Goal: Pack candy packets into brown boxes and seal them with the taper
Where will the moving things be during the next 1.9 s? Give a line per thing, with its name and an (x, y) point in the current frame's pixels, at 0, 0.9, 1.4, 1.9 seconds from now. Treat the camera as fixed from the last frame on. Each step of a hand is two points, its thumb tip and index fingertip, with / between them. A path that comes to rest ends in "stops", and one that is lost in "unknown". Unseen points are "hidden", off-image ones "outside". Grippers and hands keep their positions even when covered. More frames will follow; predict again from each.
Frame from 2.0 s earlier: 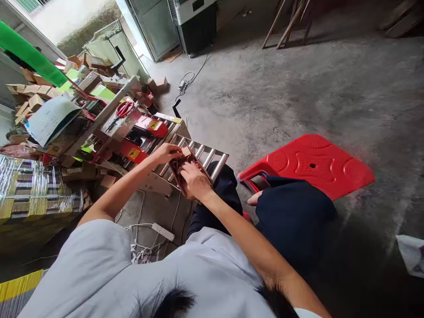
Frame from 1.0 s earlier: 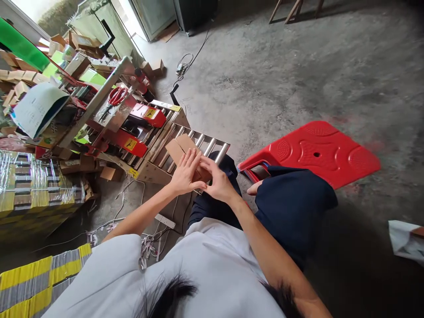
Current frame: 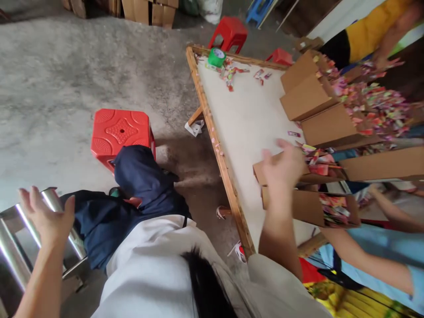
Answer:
brown cardboard candy box: (301, 170) (245, 157) (22, 209) outside
left hand: (77, 200)/(34, 185) (205, 149)/(216, 160) unknown
right hand: (259, 152)/(268, 144) (251, 174)/(262, 186) (92, 238)/(105, 233) (21, 291)/(10, 294)

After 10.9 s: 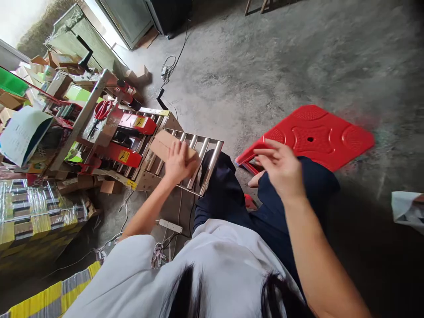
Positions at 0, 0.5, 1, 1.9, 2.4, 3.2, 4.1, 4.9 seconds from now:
brown cardboard candy box: (172, 152) (140, 140) hidden hidden hidden hidden hidden hidden
brown cardboard candy box: hidden outside outside (356, 205) (174, 156) (179, 161) (177, 157) (139, 139)
left hand: (192, 160)/(184, 142) (180, 144)/(165, 128) unknown
right hand: (260, 156)/(265, 142) outside unknown

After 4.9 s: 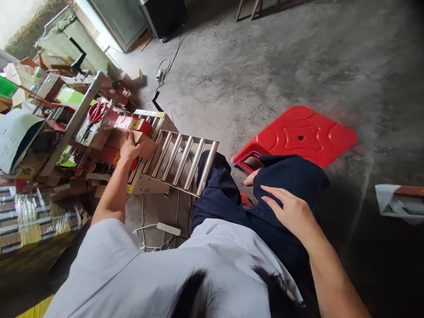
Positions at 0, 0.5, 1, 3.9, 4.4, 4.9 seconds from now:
left hand: (145, 141)/(130, 130) (235, 164)/(226, 135) (276, 169)/(275, 149) unknown
right hand: (263, 194)/(257, 186) (407, 274)/(402, 259) unknown

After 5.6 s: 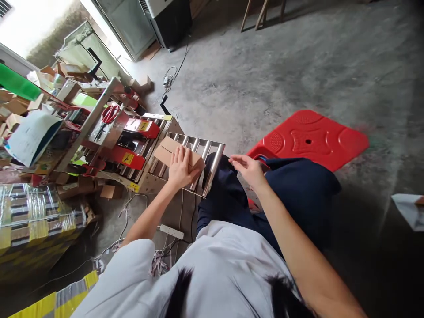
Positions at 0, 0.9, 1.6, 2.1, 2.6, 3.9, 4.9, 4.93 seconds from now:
brown cardboard candy box: (178, 158) (130, 139) hidden hidden hidden hidden hidden hidden
left hand: (198, 168)/(189, 147) (194, 172)/(186, 156) (202, 172)/(192, 161) (256, 177)/(250, 155) (323, 199)/(309, 186) unknown
right hand: (230, 161)/(229, 157) (255, 171)/(254, 169) (285, 177)/(279, 176) unknown

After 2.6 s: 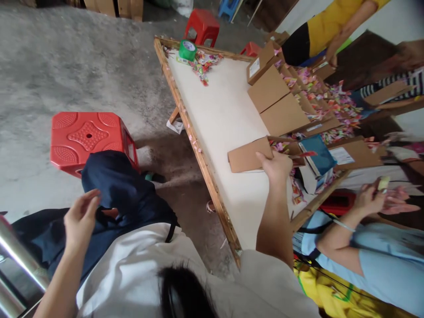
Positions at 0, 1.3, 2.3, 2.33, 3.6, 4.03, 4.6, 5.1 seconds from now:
brown cardboard candy box: (258, 155) outside outside outside outside outside outside outside
right hand: (258, 154)/(264, 156) outside outside outside outside unknown

